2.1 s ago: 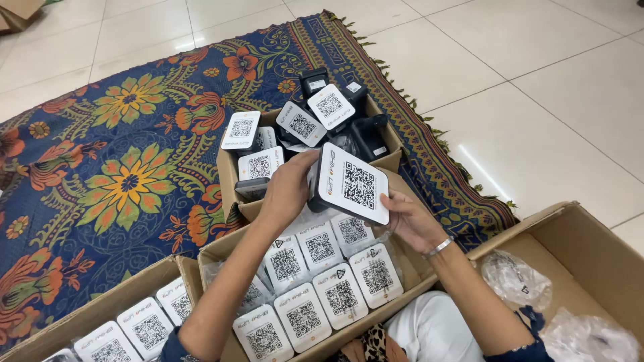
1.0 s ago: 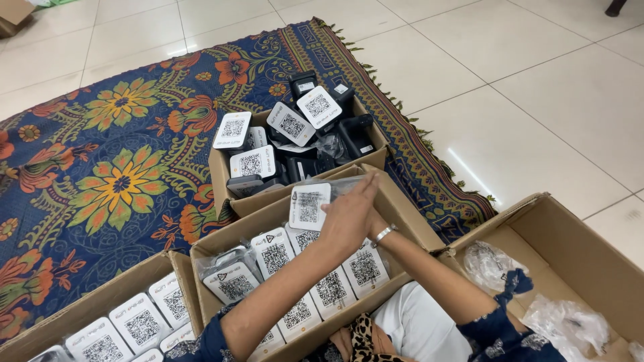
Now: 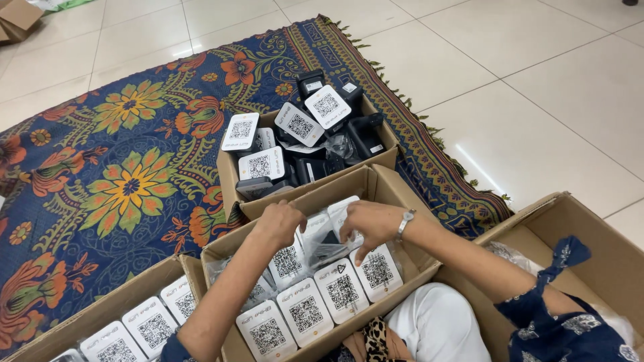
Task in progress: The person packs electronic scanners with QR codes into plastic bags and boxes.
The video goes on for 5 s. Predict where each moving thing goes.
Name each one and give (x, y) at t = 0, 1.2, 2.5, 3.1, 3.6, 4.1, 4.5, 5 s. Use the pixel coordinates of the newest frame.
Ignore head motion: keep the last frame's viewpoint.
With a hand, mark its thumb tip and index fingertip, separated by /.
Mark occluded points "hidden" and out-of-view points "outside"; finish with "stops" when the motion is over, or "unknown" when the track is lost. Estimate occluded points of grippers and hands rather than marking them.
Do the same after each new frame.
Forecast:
black scanner with white QR face: (327, 251) (326, 249) (315, 207) (290, 247) (283, 265) (296, 256) stops
clear plastic bag: (324, 239) (327, 236) (317, 205) (291, 243) (284, 263) (295, 254) stops
clear plastic bag: (585, 332) (585, 332) (585, 332) (585, 332) (585, 332) (585, 332) (585, 332) (536, 302)
left hand: (288, 232)/(300, 230) (320, 206)/(322, 202) (304, 215)/(298, 203) (270, 248)/(272, 240) (270, 260)/(269, 252) (289, 234)/(290, 233) (446, 221)/(447, 207) (487, 240)/(488, 228)
right hand: (351, 263)/(350, 245) (334, 219)/(330, 213) (338, 223)/(332, 206) (304, 247)/(297, 212) (301, 271)/(278, 241) (325, 260)/(318, 228) (512, 227)/(515, 221) (561, 292)/(557, 285)

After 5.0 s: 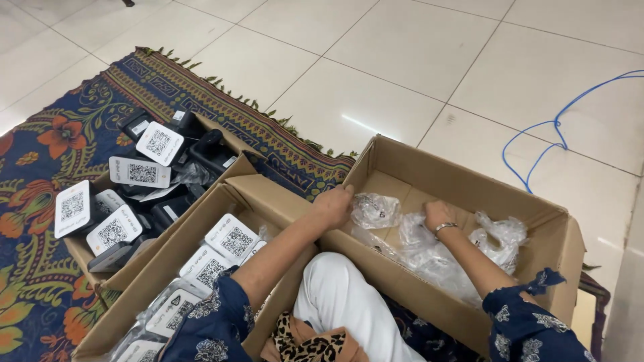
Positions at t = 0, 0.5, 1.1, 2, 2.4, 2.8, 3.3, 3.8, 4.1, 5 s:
clear plastic bag: (420, 231) (298, 187) (177, 235) (156, 235) (172, 229) (180, 229) (185, 229) (163, 228) (158, 222) (187, 231)
left hand: (349, 207)/(347, 195) (291, 182)/(279, 181) (133, 237)/(127, 236) (113, 228)/(100, 235) (124, 227)/(128, 230) (126, 224)/(153, 222) (153, 241)/(145, 217) (103, 247)/(92, 225) (132, 241)/(117, 222) (165, 255)/(166, 238)
right hand: (430, 215)/(427, 210) (297, 184)/(309, 175) (211, 224)/(213, 217) (176, 257)/(188, 217) (219, 211)/(217, 219) (222, 210)/(218, 217) (208, 236)/(220, 220) (224, 219)/(225, 207) (213, 211)/(215, 209) (206, 217)/(199, 222)

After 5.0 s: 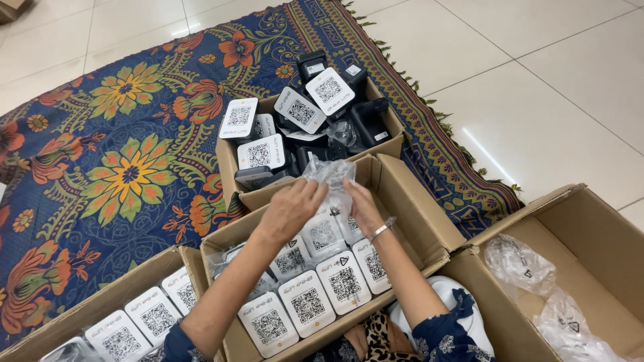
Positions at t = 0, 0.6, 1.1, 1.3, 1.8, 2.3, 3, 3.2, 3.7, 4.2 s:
black scanner with white QR face: (255, 178) (255, 178) (303, 160) (323, 153) (373, 134) (388, 139) (345, 176) (343, 177) (348, 176) hidden
clear plastic bag: (328, 186) (217, 134) (218, 140) (232, 124) (240, 121) (331, 166) (337, 173) (347, 176) (359, 179) (347, 239)
left hand: (311, 201)/(320, 186) (161, 127)/(140, 125) (164, 140)/(171, 129) (163, 137)/(158, 120) (211, 122)/(206, 91) (315, 133)/(329, 113) (366, 197)/(385, 160) (376, 210)/(399, 172) (396, 228)/(403, 206) (351, 214)/(351, 178)
right hand: (347, 181)/(336, 181) (268, 170)/(268, 159) (267, 165)/(264, 161) (281, 144)/(276, 127) (400, 154)/(390, 158) (428, 146)/(408, 153) (376, 194)/(370, 197) (375, 183)/(374, 176) (366, 213)/(360, 187) (351, 204)/(357, 197)

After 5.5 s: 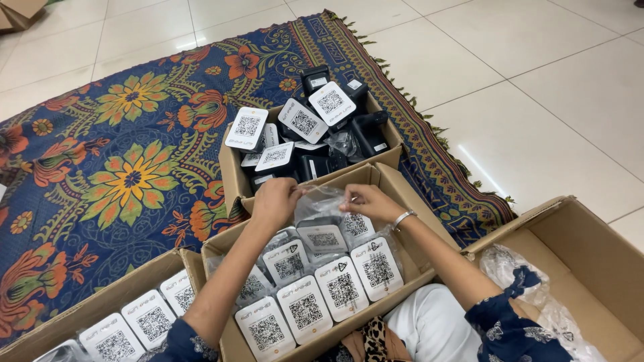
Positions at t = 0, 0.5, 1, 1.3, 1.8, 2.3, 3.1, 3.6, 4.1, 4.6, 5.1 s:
black scanner with white QR face: (322, 239) (327, 244) (329, 240) (327, 208) (323, 213) (328, 222) (326, 242) stops
clear plastic bag: (322, 216) (334, 229) (336, 224) (327, 208) (321, 210) (327, 219) (326, 238) stops
clear plastic bag: (506, 267) (506, 267) (506, 267) (506, 267) (506, 267) (506, 267) (506, 267) (522, 262) (545, 216) (496, 151) (482, 154)
left hand: (306, 192)/(297, 193) (344, 238)/(325, 224) (343, 227)/(326, 230) (302, 204)/(313, 212) (299, 226)/(296, 218) (304, 236)/(294, 208) (300, 221)/(306, 216) (472, 190)/(475, 184) (511, 170)/(497, 152) (469, 125)/(465, 135) (432, 123)/(418, 143)
right hand: (341, 211)/(347, 208) (338, 216)/(337, 209) (347, 203)/(345, 200) (345, 203)/(354, 202) (329, 225)/(333, 204) (343, 231)/(324, 197) (352, 237)/(351, 206) (518, 252)/(523, 239) (527, 222)/(541, 210) (528, 156)/(519, 144) (547, 139)/(534, 137)

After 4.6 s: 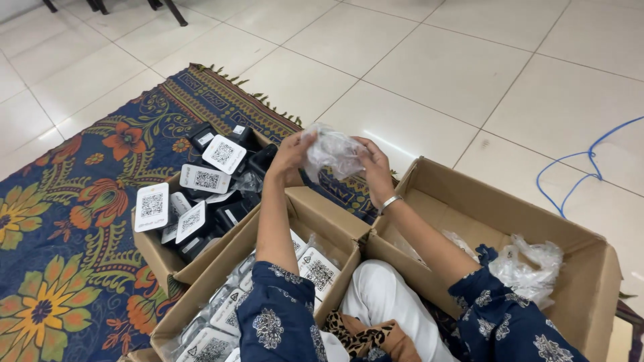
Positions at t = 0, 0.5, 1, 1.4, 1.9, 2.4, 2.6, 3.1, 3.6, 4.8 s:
clear plastic bag: (331, 153) (326, 158) (317, 161) (282, 136) (264, 152) (291, 193) (282, 202) (198, 177) (147, 168) (276, 185)
left hand: (314, 135)/(317, 142) (288, 142)/(285, 162) (283, 143)/(281, 158) (245, 146)/(259, 156) (254, 169)/(250, 186) (285, 170)/(273, 161) (257, 179)/(257, 172) (165, 185)/(173, 172) (128, 185)/(112, 170) (260, 162)/(267, 146)
right hand: (356, 147)/(348, 140) (364, 129)/(359, 129) (350, 147)/(352, 144) (346, 144)/(355, 138) (290, 158)/(294, 156) (282, 163)/(283, 159) (276, 179)/(275, 169) (240, 160)/(242, 160) (186, 226)/(204, 230) (326, 133)/(311, 144)

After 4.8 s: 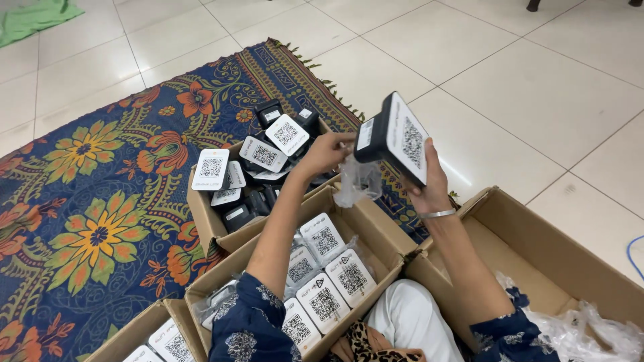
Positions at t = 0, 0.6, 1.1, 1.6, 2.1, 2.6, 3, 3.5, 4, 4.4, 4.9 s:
clear plastic bag: (357, 181) (345, 186) (373, 162) (346, 227) (347, 242) (359, 263) (356, 252) (348, 261) (353, 265) (344, 265) (324, 199)
black scanner with white QR face: (394, 139) (378, 167) (360, 160) (343, 232) (345, 262) (364, 273) (359, 261) (353, 270) (355, 269) (344, 267) (326, 202)
left hand: (343, 152)/(355, 137) (348, 160)/(364, 144) (418, 190)/(437, 173) (361, 199)/(364, 193) (314, 202)/(316, 200) (347, 253)/(364, 211) (342, 233)/(350, 192) (336, 216)/(337, 210) (350, 265)/(354, 228) (339, 260)/(329, 243) (312, 215)/(310, 208)
right hand: (432, 138)/(409, 147) (403, 162)/(395, 175) (390, 180)/(379, 172) (364, 214)/(359, 204) (334, 214)/(342, 226) (360, 249)/(356, 247) (353, 218)/(349, 210) (350, 233)/(348, 224) (352, 225)/(349, 226) (352, 238)/(356, 237) (346, 224)/(340, 209)

